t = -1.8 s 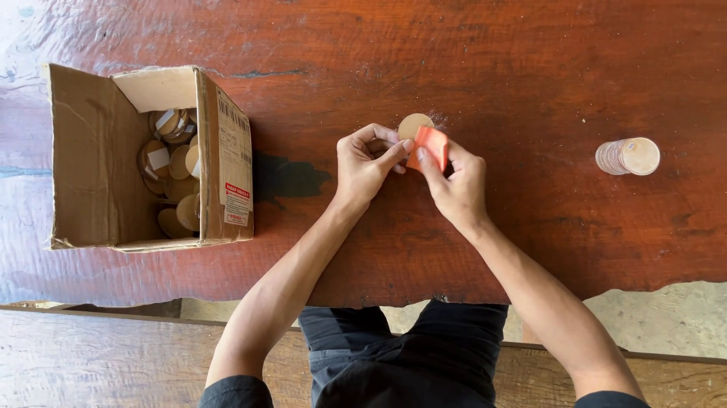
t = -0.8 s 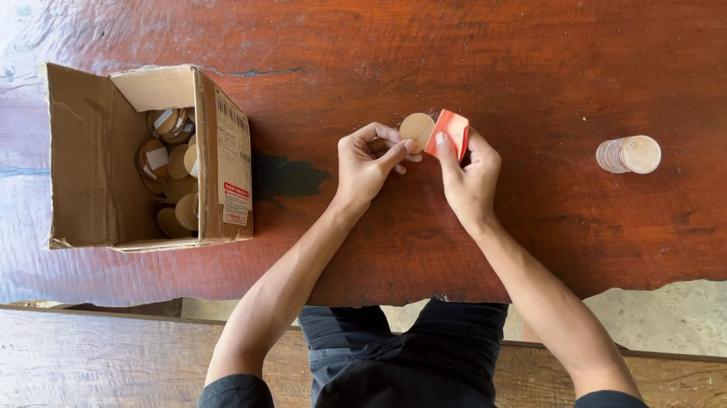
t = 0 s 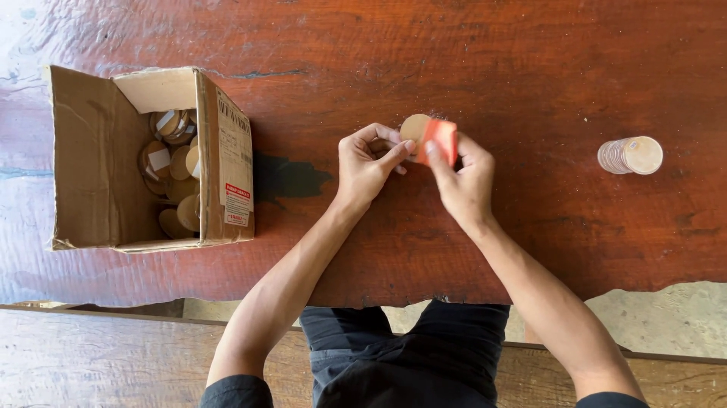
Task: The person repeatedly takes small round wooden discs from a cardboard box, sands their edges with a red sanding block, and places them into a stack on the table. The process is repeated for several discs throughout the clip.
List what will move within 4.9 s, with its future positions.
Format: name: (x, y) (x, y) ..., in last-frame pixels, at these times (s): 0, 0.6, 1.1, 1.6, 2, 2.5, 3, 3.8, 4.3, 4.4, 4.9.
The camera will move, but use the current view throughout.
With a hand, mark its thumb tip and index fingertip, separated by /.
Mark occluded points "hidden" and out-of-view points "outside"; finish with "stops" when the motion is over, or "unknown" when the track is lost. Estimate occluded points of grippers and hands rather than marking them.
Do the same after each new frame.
red folded sanding block: (438, 142) (450, 134) (446, 138) (433, 144) (446, 136) (431, 144) (432, 144) (432, 142) (432, 143) (445, 135) (453, 127)
right hand: (430, 144)/(434, 162) (442, 135)/(445, 154) (436, 140)/(441, 159) (432, 143)/(437, 164) (436, 138)/(443, 159) (428, 141)/(435, 161) (424, 144)/(436, 166) (430, 139)/(439, 161) (427, 142)/(437, 164) (434, 137)/(443, 159) (441, 131)/(450, 153)

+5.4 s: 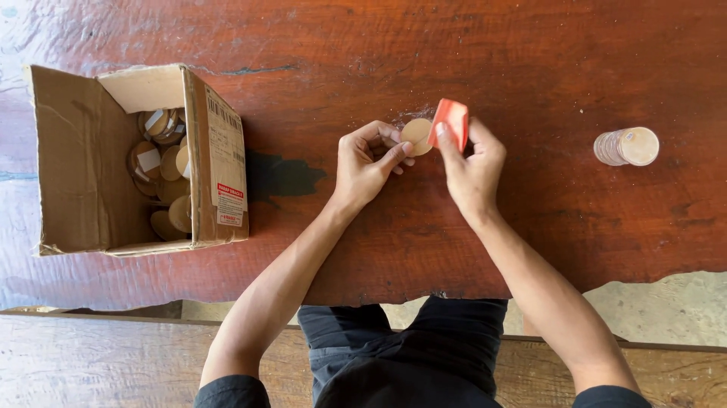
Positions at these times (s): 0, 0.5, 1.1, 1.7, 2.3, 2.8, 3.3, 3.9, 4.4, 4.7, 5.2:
red folded sanding block: (450, 124) (443, 126) (431, 132) (449, 122) (443, 125) (438, 127) (430, 133) (439, 129) (449, 121) (427, 135) (437, 128)
right hand: (441, 125)/(447, 147) (435, 127)/(442, 150) (425, 131)/(437, 155) (439, 126)/(447, 150) (436, 127)/(444, 150) (433, 131)/(440, 151) (425, 132)/(437, 151) (428, 132)/(440, 152) (439, 126)/(447, 146) (420, 137)/(433, 153) (428, 132)/(438, 151)

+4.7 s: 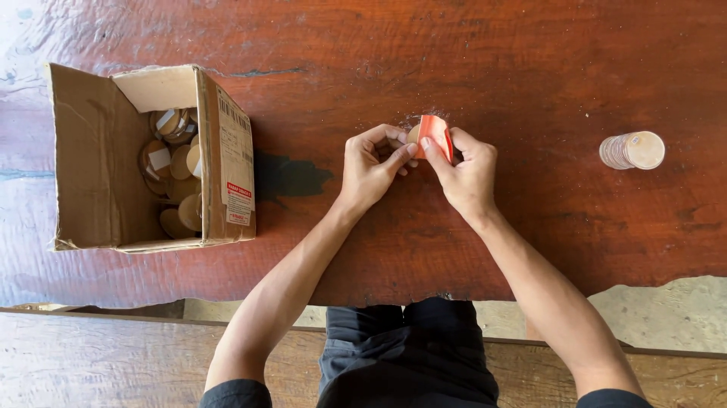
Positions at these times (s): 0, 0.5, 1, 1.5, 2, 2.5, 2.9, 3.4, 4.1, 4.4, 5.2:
red folded sanding block: (434, 136) (444, 130) (456, 122) (451, 124) (433, 134) (434, 130) (432, 134) (441, 127) (433, 131) (444, 125) (442, 127)
round wooden disc: (416, 139) (421, 139) (426, 140) (425, 141) (421, 146) (421, 146) (423, 150) (426, 146) (426, 152) stops
right hand: (426, 138)/(439, 154) (434, 133)/(444, 152) (444, 127)/(453, 148) (440, 128)/(453, 145) (428, 134)/(443, 141) (429, 132)/(445, 139) (427, 134)/(442, 140) (433, 129)/(453, 138) (427, 132)/(449, 142) (434, 126)/(455, 138) (435, 129)/(451, 133)

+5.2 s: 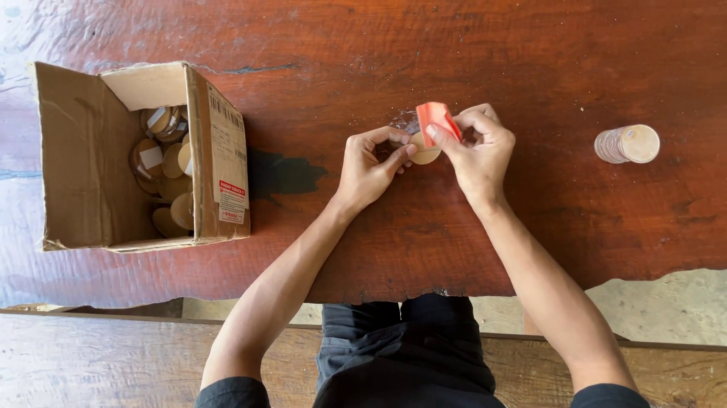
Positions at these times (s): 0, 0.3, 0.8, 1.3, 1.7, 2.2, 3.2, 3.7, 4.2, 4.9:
red folded sanding block: (437, 122) (442, 119) (431, 126) (419, 134) (422, 133) (457, 111) (433, 128) stops
round wooden disc: (424, 147) (425, 146) (424, 150) (421, 154) (420, 151) (412, 126) (639, 146) hidden hidden (646, 149)
left hand: (414, 144)/(414, 146) (415, 145)/(414, 146) (415, 146)/(414, 147) (416, 146)/(414, 147) (414, 143)/(412, 144) (402, 130)/(403, 129) (632, 126)/(610, 141) (638, 152)/(654, 138) (632, 158)/(664, 141) (283, 133)/(315, 107)
right hand: (430, 125)/(446, 129) (433, 124)/(448, 128) (426, 127)/(439, 129) (417, 134)/(431, 133) (424, 130)/(436, 131) (452, 114)/(459, 121) (431, 129)/(440, 140) stops

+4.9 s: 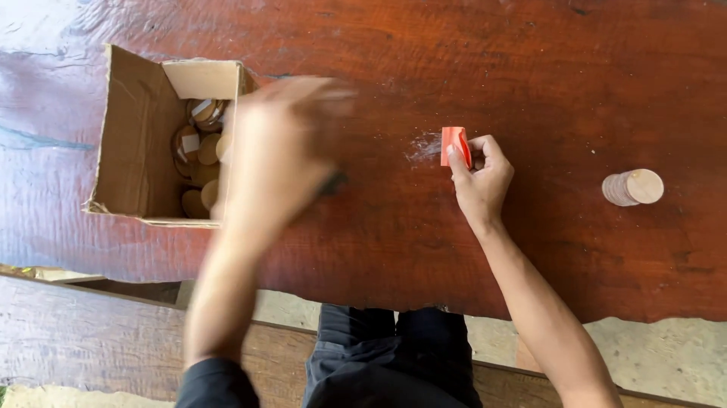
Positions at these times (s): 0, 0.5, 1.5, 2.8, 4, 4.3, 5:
red folded sanding block: (456, 146) (456, 146) (457, 147) (461, 168) (452, 165) (447, 166) (464, 160)
round wooden disc: (210, 148) (204, 144) (190, 134) (438, 157) stops
left hand: (324, 125)/(356, 106) (191, 153)/(196, 149) (173, 139)/(181, 135) (432, 161)/(428, 158) stops
right hand: (454, 148)/(461, 160) (456, 148)/(462, 160) (457, 148)/(463, 159) (457, 164)/(461, 170) (452, 164)/(461, 169) (449, 166)/(459, 173) (460, 160)/(468, 168)

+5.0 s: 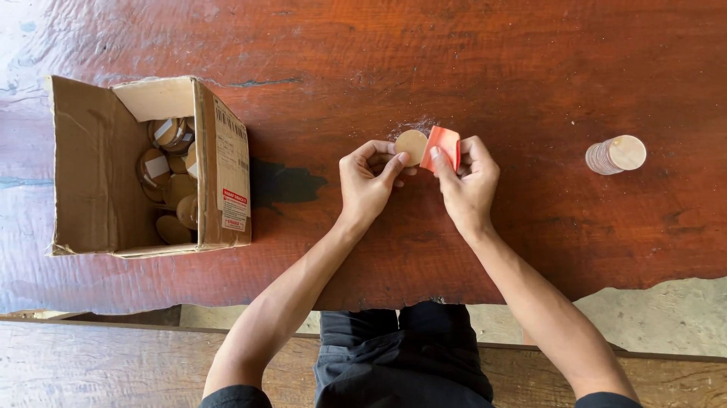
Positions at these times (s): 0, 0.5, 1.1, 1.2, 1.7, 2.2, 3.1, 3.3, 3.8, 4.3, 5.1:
red folded sanding block: (442, 148) (429, 155) (434, 151) (442, 144) (430, 153) (423, 158) (425, 156) (443, 142) (432, 147) (422, 154) (431, 147)
right hand: (438, 149)/(447, 156) (429, 154)/(438, 161) (428, 152)/(438, 158) (436, 147)/(445, 155) (429, 154)/(439, 159) (423, 156)/(435, 161) (421, 154)/(435, 160) (439, 143)/(452, 151) (426, 148)/(440, 154) stops

